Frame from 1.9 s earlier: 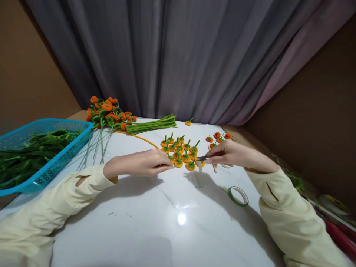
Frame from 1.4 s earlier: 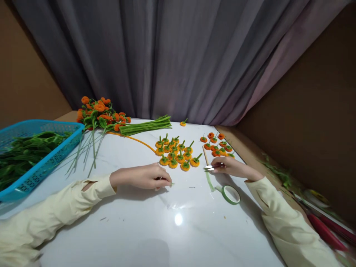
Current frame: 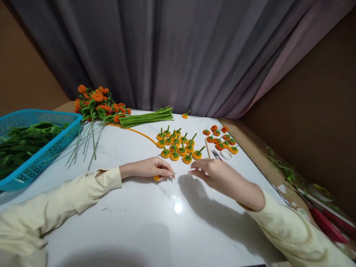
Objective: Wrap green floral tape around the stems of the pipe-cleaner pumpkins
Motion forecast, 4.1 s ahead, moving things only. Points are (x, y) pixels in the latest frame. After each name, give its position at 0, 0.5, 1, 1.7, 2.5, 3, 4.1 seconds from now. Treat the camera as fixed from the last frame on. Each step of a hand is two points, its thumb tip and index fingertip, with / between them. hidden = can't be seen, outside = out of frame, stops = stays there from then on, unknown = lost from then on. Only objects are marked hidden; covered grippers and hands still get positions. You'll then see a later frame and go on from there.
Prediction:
yellow-orange pipe-cleaner pumpkin: (157, 178) (157, 181) (158, 182) (154, 171) (156, 179) hidden (156, 173)
left hand: (174, 175)/(173, 181) (173, 178)/(168, 185) (175, 179)/(168, 184) (172, 168)/(162, 173) (169, 173)/(165, 182) (167, 172)/(164, 183) (172, 169)/(171, 178)
right hand: (194, 169)/(196, 173) (177, 173)/(174, 181) (183, 175)/(180, 184) (173, 172)/(178, 176) (176, 175)/(181, 180) (172, 174)/(178, 179) (177, 170)/(182, 174)

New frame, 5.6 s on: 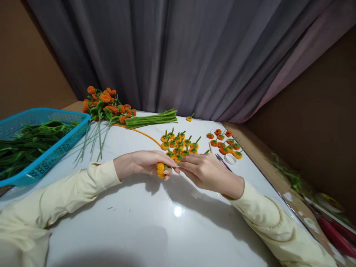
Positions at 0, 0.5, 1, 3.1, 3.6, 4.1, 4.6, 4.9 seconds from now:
yellow-orange pipe-cleaner pumpkin: (161, 170) (226, 133) (258, 157) hidden (247, 157) stops
left hand: (182, 166)/(178, 173) (174, 151)/(178, 161) (174, 158)/(175, 160) (174, 161)/(174, 161) stops
right hand: (183, 168)/(183, 171) (256, 136)/(248, 139) (264, 151)/(268, 155) (230, 162)/(225, 164) (213, 165)/(208, 160) (218, 159)/(215, 157) (215, 166)/(213, 159) (215, 173)/(214, 160)

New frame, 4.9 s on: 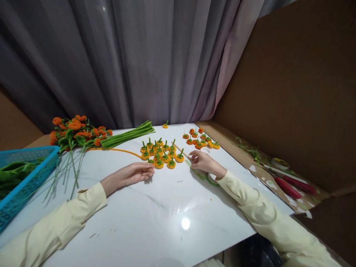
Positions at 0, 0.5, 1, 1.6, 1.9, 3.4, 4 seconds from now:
strip of green floral tape: (195, 170) (182, 177) (157, 185) (164, 187) (158, 183) (152, 171) (152, 170)
left hand: (152, 167)/(154, 167) (152, 167)/(154, 168) (155, 170)/(155, 176) (160, 174)/(153, 185) (157, 170)/(153, 180) (149, 161)/(145, 168) (147, 160)/(144, 167)
right hand: (192, 167)/(189, 156) (187, 167)/(183, 165) (157, 171)/(156, 170) (156, 179)/(159, 174) (156, 174)/(155, 173) (157, 178)/(160, 185) (160, 180)/(154, 181)

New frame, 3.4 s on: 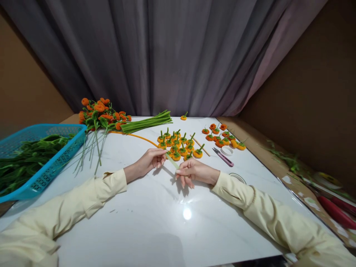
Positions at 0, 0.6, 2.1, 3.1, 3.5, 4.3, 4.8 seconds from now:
strip of green floral tape: (174, 163) (174, 162) (181, 186) (190, 202) (186, 192) (184, 196) (187, 200)
yellow-orange pipe-cleaner pumpkin: (167, 154) (167, 154) (167, 154) (164, 156) (167, 162) (164, 151) (165, 151)
left hand: (168, 152)/(164, 158) (166, 151)/(162, 157) (170, 159)/(163, 158) (168, 157)/(172, 150) (172, 164)/(173, 163) (169, 155)/(171, 151) (189, 140)/(190, 138)
right hand: (177, 171)/(177, 178) (179, 173)/(172, 174) (177, 175)/(176, 176) (189, 200)/(185, 200) (178, 181)/(175, 184) (172, 181)/(172, 182) (173, 187)/(172, 187)

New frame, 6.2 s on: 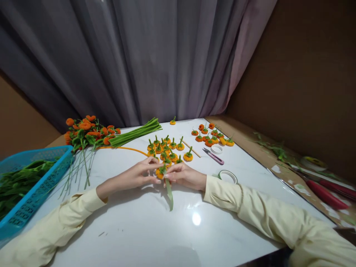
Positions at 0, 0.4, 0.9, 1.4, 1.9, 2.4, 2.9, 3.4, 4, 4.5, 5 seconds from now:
strip of green floral tape: (169, 192) (170, 184) (176, 183) (174, 184) (172, 186) (171, 182) (168, 183) (167, 182) (167, 183) (165, 183) (165, 179)
yellow-orange pipe-cleaner pumpkin: (161, 172) (158, 167) (157, 172) (158, 175) (159, 177) (159, 178) (158, 179) (159, 179) (158, 179) (157, 177) (156, 174)
left hand: (159, 178)/(167, 168) (159, 171)/(162, 164) (157, 177)/(160, 168) (155, 179)/(161, 177) (157, 181)/(162, 175) (158, 182)/(163, 175) (158, 183)/(162, 174) (159, 185)/(163, 176) (159, 184)/(162, 177) (159, 181)/(161, 176) (161, 178)/(162, 175)

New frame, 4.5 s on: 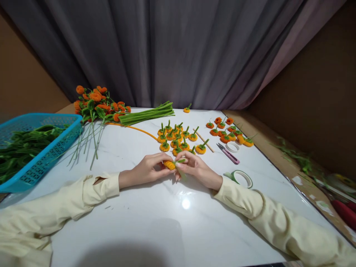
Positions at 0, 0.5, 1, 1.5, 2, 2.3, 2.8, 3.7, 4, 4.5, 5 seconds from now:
strip of green floral tape: (179, 173) (179, 169) (176, 171) (176, 171) (179, 172) (182, 174) (177, 171) hidden hidden (185, 183) (187, 178)
left hand: (172, 170)/(174, 165) (175, 167)/(175, 163) (174, 163)/(172, 166) (173, 166)/(173, 165) (173, 165)/(173, 162) (174, 165)/(173, 161) (173, 165)/(172, 163) (174, 167)/(174, 170) (175, 165)/(174, 171) (175, 178)/(174, 173) (175, 170)/(171, 161)
right hand: (177, 164)/(178, 162) (178, 164)/(180, 163) (177, 168)/(181, 166) (177, 169)/(180, 167) (178, 163)/(180, 167) (177, 164)/(179, 167) (177, 167)/(177, 169) (182, 176)/(175, 174) (183, 174)/(176, 175) (175, 173)/(179, 174) (178, 169)/(178, 169)

